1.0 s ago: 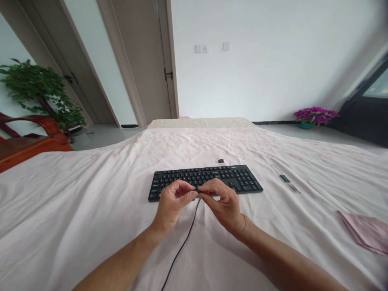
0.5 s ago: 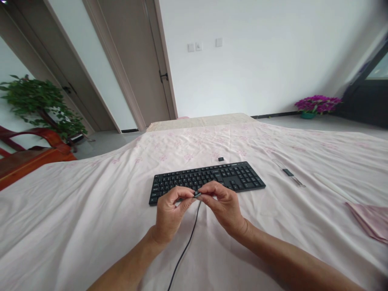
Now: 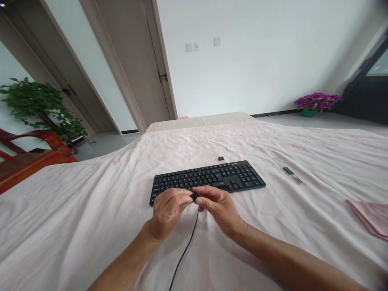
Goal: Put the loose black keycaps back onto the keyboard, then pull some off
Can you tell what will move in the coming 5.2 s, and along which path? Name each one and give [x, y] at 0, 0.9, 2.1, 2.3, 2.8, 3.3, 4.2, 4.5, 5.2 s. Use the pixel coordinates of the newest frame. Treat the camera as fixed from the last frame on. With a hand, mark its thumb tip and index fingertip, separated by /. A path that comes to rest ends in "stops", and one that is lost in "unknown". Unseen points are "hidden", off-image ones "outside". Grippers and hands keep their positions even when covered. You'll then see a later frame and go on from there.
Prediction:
black keycap: [195, 196] [195, 199] [197, 197] [196, 197] [194, 198] [193, 200] [192, 205] [216, 187] hidden
left hand: [188, 202]/[191, 200] [192, 202]/[192, 193] [193, 200]/[191, 200] [193, 200]/[189, 201] [196, 202]/[186, 203] [199, 205]/[193, 197] [198, 208]/[194, 199] [167, 178]/[168, 171] [156, 177]/[159, 175]
right hand: [196, 200]/[194, 193] [197, 204]/[194, 202] [200, 194]/[198, 197] [200, 194]/[194, 195] [198, 197]/[189, 198] [198, 195]/[195, 205] [194, 203]/[193, 205] [218, 188]/[215, 185] [216, 189]/[213, 190]

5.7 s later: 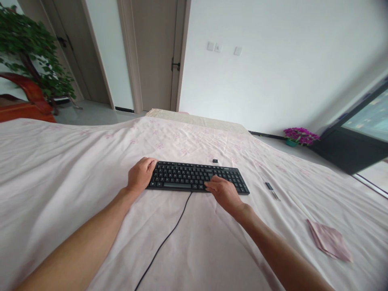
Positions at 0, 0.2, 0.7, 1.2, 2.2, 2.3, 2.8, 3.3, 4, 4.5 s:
right hand: [208, 186]/[206, 190] [209, 187]/[208, 191] [214, 194]/[205, 185] [217, 195]/[205, 185] [215, 193]/[206, 185] [211, 190]/[206, 186] [210, 188]/[207, 188] [215, 191]/[210, 192] [216, 191]/[210, 193] [214, 196]/[205, 188]

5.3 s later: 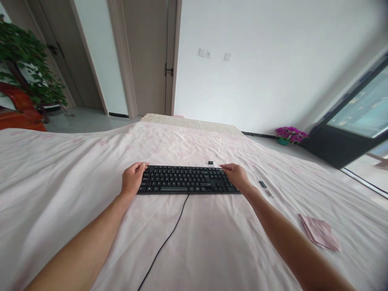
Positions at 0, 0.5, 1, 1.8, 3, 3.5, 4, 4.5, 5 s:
black keycap: [210, 162] [210, 162] [206, 160] [186, 180] [184, 180] [184, 180] [183, 183] [194, 178] [217, 184]
left hand: [145, 165]/[148, 165] [145, 165]/[148, 165] [146, 165]/[148, 165] [183, 185]/[184, 177] [181, 179]/[180, 180] [182, 178]/[181, 181] [182, 180]/[181, 183] [170, 172]/[172, 171] [154, 169]/[155, 165]
right hand: [224, 169]/[220, 167] [215, 162]/[212, 159] [209, 162]/[207, 162] [189, 180]/[187, 181] unknown

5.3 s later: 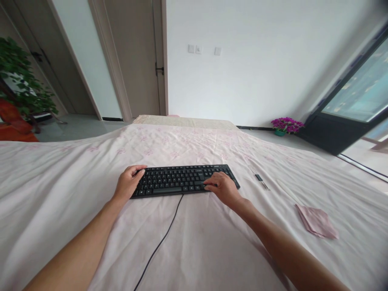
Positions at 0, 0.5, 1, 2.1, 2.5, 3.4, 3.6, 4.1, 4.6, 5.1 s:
left hand: [144, 171]/[146, 167] [144, 171]/[146, 167] [143, 171]/[146, 167] [143, 172]/[146, 169] [143, 171]/[146, 169] [143, 171]/[146, 168] [142, 171]/[144, 166] [138, 169]/[139, 164] [132, 167]/[133, 163] [128, 163]/[132, 158]
right hand: [206, 186]/[204, 184] [205, 186]/[204, 187] [209, 188]/[207, 192] [208, 186]/[205, 187] [208, 188]/[205, 187] [212, 194]/[206, 195] [217, 187]/[207, 185] [213, 193]/[202, 192] [230, 174]/[230, 168] [237, 170]/[236, 164]

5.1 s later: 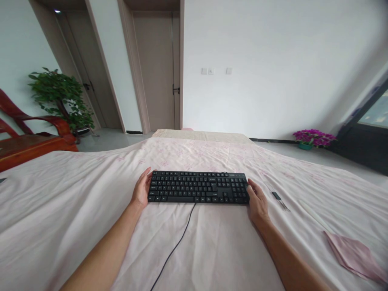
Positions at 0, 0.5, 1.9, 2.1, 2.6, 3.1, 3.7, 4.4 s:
left hand: [148, 173]/[151, 168] [149, 174]/[152, 169] [139, 174]/[140, 171] [138, 174]/[139, 170] [138, 174]/[139, 170] [138, 173]/[139, 169] [138, 173]/[139, 169] [146, 173]/[146, 169]
right hand: [249, 186]/[249, 180] [248, 186]/[248, 180] [245, 189]/[247, 181] stops

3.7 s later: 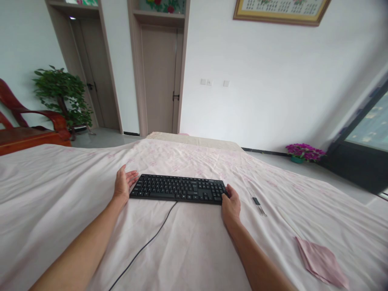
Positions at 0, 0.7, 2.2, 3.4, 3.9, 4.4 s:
left hand: [124, 169]/[126, 166] [131, 170]/[133, 167] [144, 176]/[144, 170] [141, 175]/[142, 172] [140, 177]/[144, 175] [142, 173]/[145, 172]

